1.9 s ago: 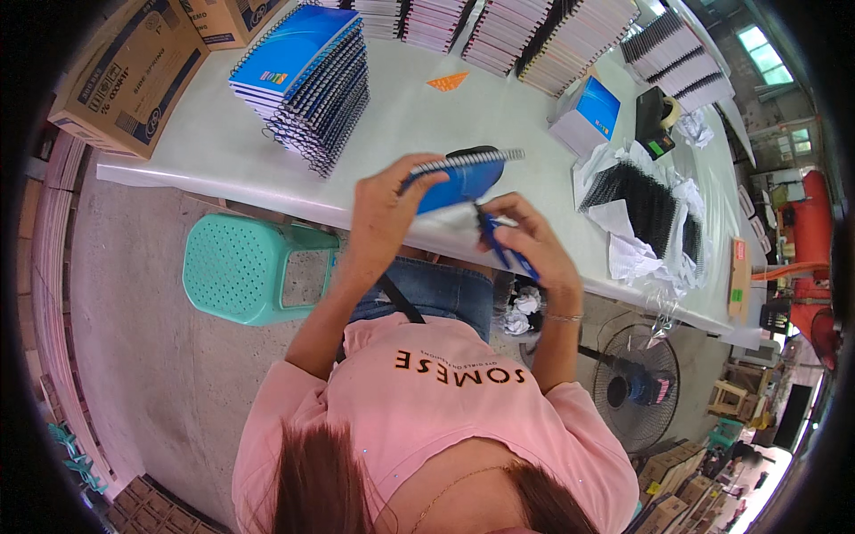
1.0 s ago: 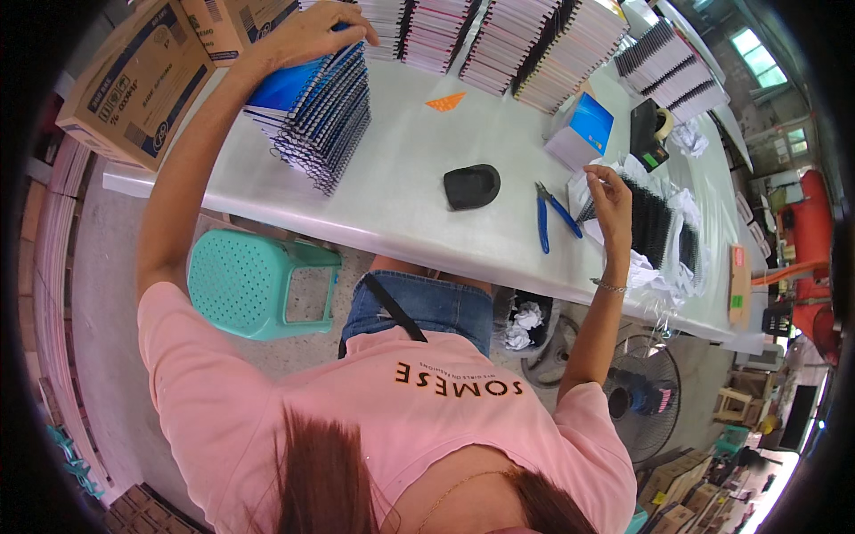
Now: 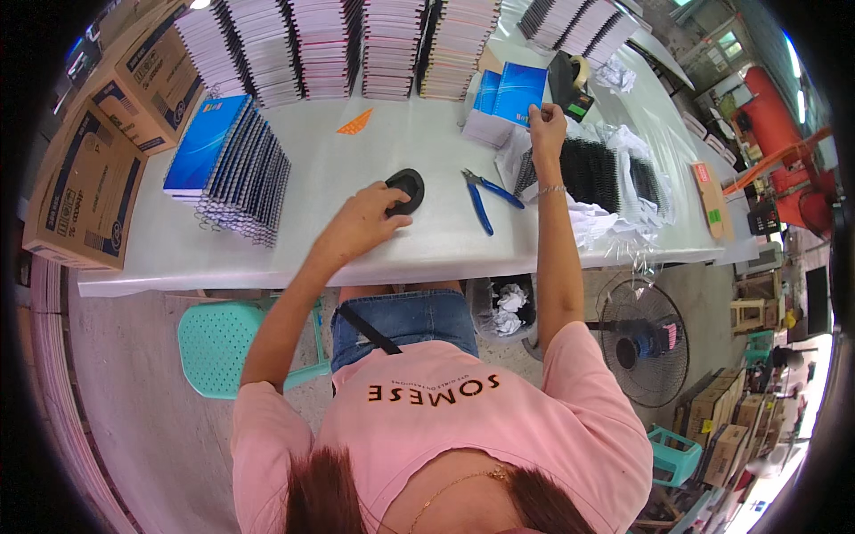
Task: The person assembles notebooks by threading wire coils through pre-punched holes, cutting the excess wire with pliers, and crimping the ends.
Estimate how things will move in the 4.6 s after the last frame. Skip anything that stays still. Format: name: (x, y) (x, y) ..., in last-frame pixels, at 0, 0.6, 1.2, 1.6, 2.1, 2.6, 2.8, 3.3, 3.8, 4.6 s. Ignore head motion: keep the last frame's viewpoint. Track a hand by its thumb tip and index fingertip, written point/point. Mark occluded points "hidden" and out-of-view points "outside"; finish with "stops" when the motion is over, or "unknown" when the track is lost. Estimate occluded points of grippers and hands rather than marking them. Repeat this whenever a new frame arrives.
blue notebook: (518, 93) (453, 179) (374, 229) (371, 233) (368, 235) (368, 232) (368, 232) (368, 230) (369, 228) (377, 228)
black wire coil: hidden hidden hidden (662, 178) (584, 175) (462, 219) (456, 220) (457, 221) (458, 222) (464, 220)
left hand: (403, 217)/(401, 196) (423, 178)/(420, 163) (361, 241)/(371, 223) (398, 242)/(378, 225) (424, 240)/(382, 224) (418, 232)/(385, 217) (417, 232)/(385, 215) (415, 232)/(385, 217) (417, 230)/(385, 214) (406, 229)/(375, 207)
right hand: (528, 106)/(532, 107) (593, 150)/(598, 145) (633, 177)/(635, 174) (654, 172)/(659, 164) (584, 165)/(576, 150) (444, 220)/(442, 212) (433, 223)/(434, 212) (428, 229)/(432, 214) (431, 227)/(431, 213) (432, 222)/(430, 217)

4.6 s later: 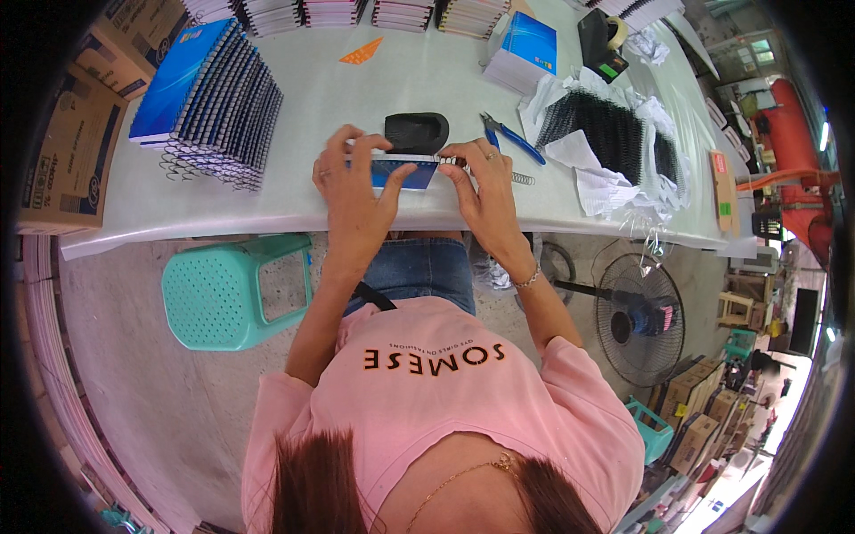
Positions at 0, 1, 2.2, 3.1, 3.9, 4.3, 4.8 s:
blue notebook: (383, 171) (356, 176) (372, 182) (368, 187) (360, 188) (371, 171) (404, 161)
black curved rubber pad: (415, 133) (419, 134) (438, 177) (423, 171) (426, 167) (425, 121) (437, 127)
black wire coil: (484, 170) (446, 204) (448, 208) (409, 198) (387, 195) (389, 165) (420, 149)
left hand: (415, 173)/(381, 145) (380, 188)/(340, 155) (394, 194)/(339, 138) (396, 203)/(342, 135) (363, 192)/(334, 142) (350, 165)/(333, 144) (378, 163)/(370, 152)
right hand: (446, 168)/(445, 162) (420, 166)/(431, 146) (469, 184)/(448, 171) (445, 191)/(436, 180) (403, 191)/(394, 179) (404, 139)/(417, 103) (496, 147)/(510, 124)

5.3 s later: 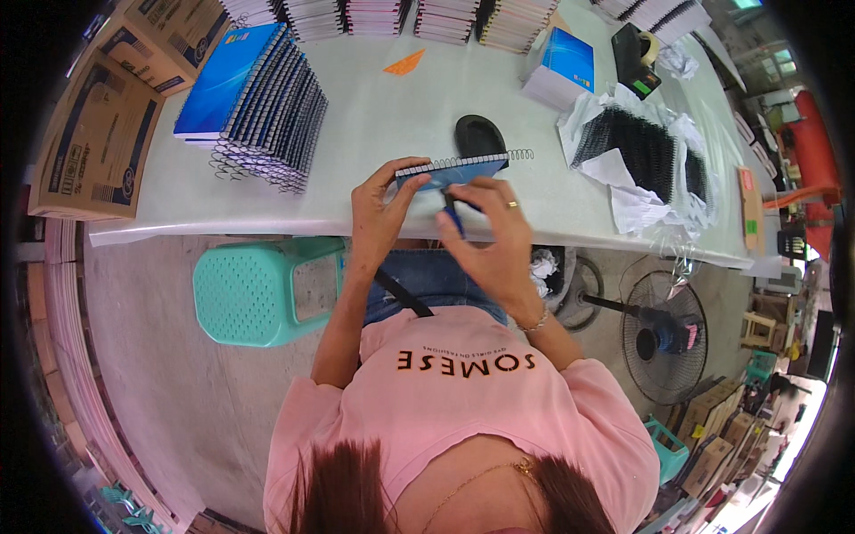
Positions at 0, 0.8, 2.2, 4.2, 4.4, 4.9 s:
blue notebook: (452, 174) (450, 171) (227, 79) (220, 78) stops
blue notebook: (569, 59) (569, 59) (569, 59) (386, 196) (391, 195) (399, 192)
blue-handled cutting pliers: (458, 211) (443, 242) (547, 153) stops
black wire coil: (465, 160) (458, 157) (258, 80) (246, 78) stops
black wire coil: hidden hidden hidden (663, 141) (509, 178) (505, 184)
left hand: (421, 179)/(422, 162) (410, 193)/(418, 172) (182, 103)/(184, 104) (421, 203)/(408, 183) (460, 195)/(414, 181) (451, 195)/(423, 179)
right hand: (450, 214)/(462, 185) (431, 205)/(423, 207) (587, 73)/(594, 74) (661, 134)/(652, 116) (495, 181)/(489, 164) (478, 191)/(475, 177)

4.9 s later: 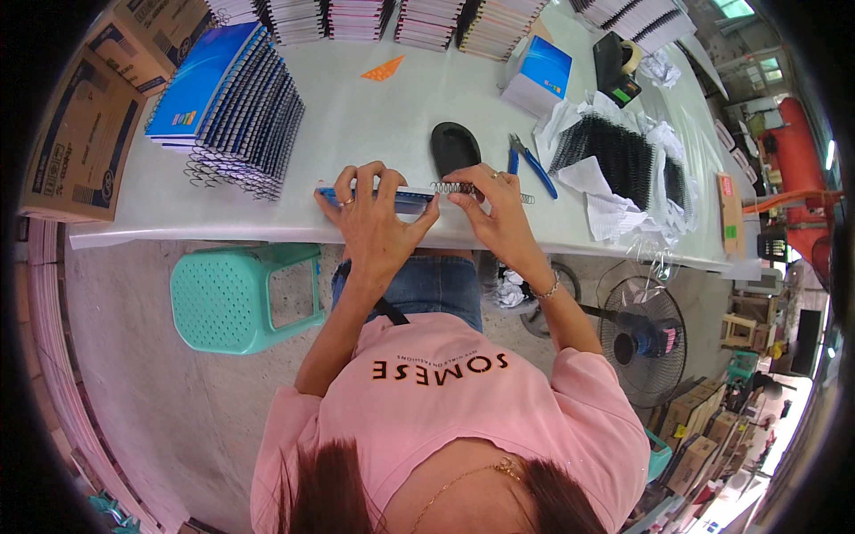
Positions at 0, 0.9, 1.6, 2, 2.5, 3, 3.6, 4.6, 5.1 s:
blue notebook: (375, 199) (380, 191) (388, 187) (390, 187) (393, 188) (397, 189) (399, 190) (408, 185) (412, 179)
black curved rubber pad: (456, 151) (456, 151) (458, 178) (477, 188) (457, 182) (445, 179) (436, 178) (422, 139) (439, 154)
black wire coil: (481, 192) (485, 190) (475, 208) (476, 221) (479, 215) (452, 211) (446, 207) (420, 179) (423, 161)
left hand: (426, 203)/(399, 186) (400, 188)/(365, 161) (407, 196)/(365, 161) (405, 201)/(367, 166) (405, 201)/(368, 162) (409, 204)/(349, 136) (409, 209)/(355, 135) (409, 192)/(366, 140) (387, 174)/(378, 160)
right hand: (454, 199)/(451, 185) (437, 183)/(440, 175) (484, 176)/(484, 170) (508, 206)/(486, 194) (464, 197)/(465, 187) (455, 204)/(455, 190) (456, 209)/(448, 190) (429, 155)/(444, 117) (520, 173)/(543, 150)

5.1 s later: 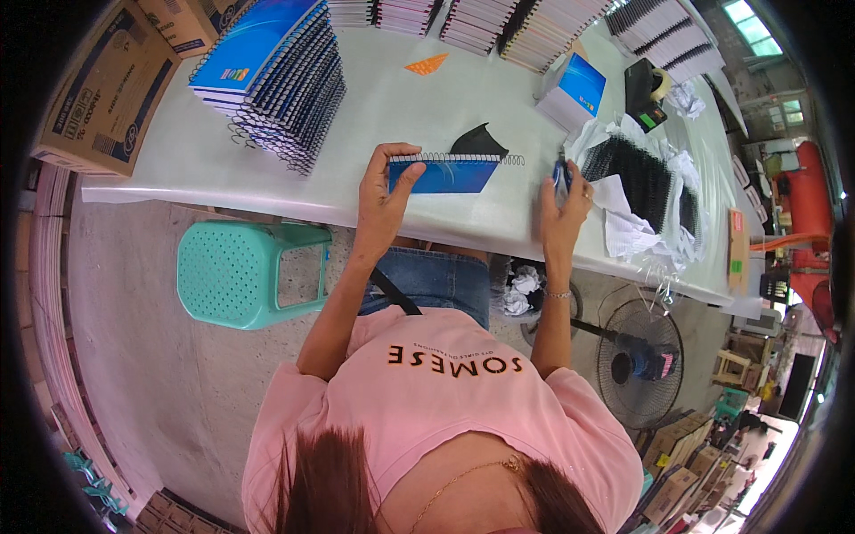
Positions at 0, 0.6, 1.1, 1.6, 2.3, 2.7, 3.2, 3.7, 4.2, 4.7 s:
blue notebook: (442, 174) (447, 185) (447, 183) (449, 181) (201, 1) (244, 39) (262, 41) (253, 39) stops
blue-handled cutting pliers: (562, 175) (422, 229) (417, 231) (434, 234) (544, 176) (543, 175) (546, 176) (546, 176) (546, 174) (552, 178)
black wire coil: (457, 158) (461, 174) (457, 171) (457, 168) (351, 85) (272, 37) (285, 50) stops
left hand: (421, 165)/(413, 150) (413, 189)/(423, 171) stops
right hand: (545, 183)/(570, 163) (418, 248)/(429, 201) (412, 247)/(422, 206) (450, 233)/(434, 218) (534, 178)/(541, 160) (537, 180)/(545, 162) (537, 180)/(545, 162) (537, 178)/(545, 162) (540, 179)/(546, 163) (584, 91)/(595, 97)

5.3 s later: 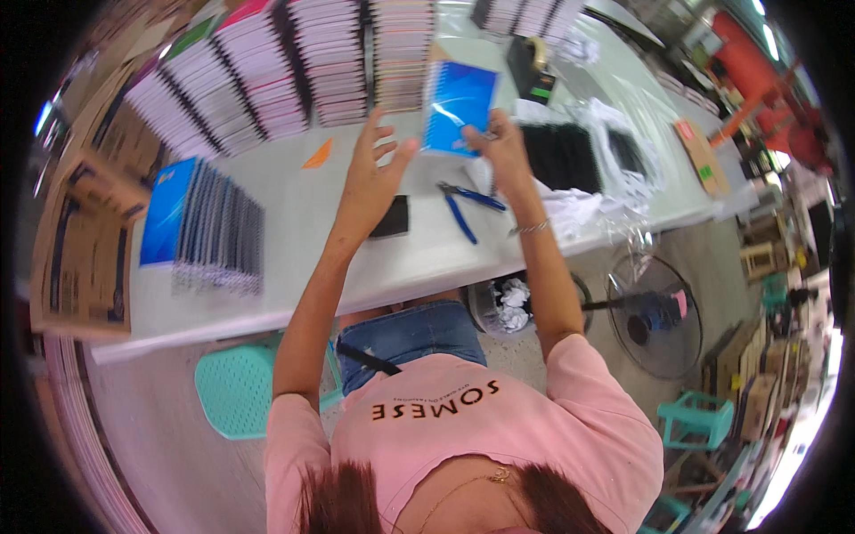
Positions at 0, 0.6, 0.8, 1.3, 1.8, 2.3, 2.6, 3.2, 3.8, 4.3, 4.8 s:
blue notebook: (458, 108) (321, 255) (329, 267) (326, 269) (333, 267) stops
black wire coil: hidden hidden (621, 145) (638, 137) (439, 224) (416, 238) stops
left hand: (408, 145)/(387, 115) (317, 263)/(331, 237) (323, 281)/(334, 254) (381, 261)/(344, 249) (379, 256)/(353, 251) (380, 256)/(357, 251) (380, 256)/(356, 250) (382, 252)/(355, 244) (380, 252)/(352, 244) (372, 251)/(354, 242) (351, 252)/(304, 237)
right hand: (462, 130)/(471, 123) (606, 148)/(612, 152) (603, 149)/(609, 150) (640, 139)/(648, 124) (438, 232)/(426, 213) (398, 249)/(387, 232) (398, 249)/(390, 240) (392, 248)/(387, 238) (391, 243)/(387, 236) (383, 243)/(384, 239) (374, 244)/(376, 239)

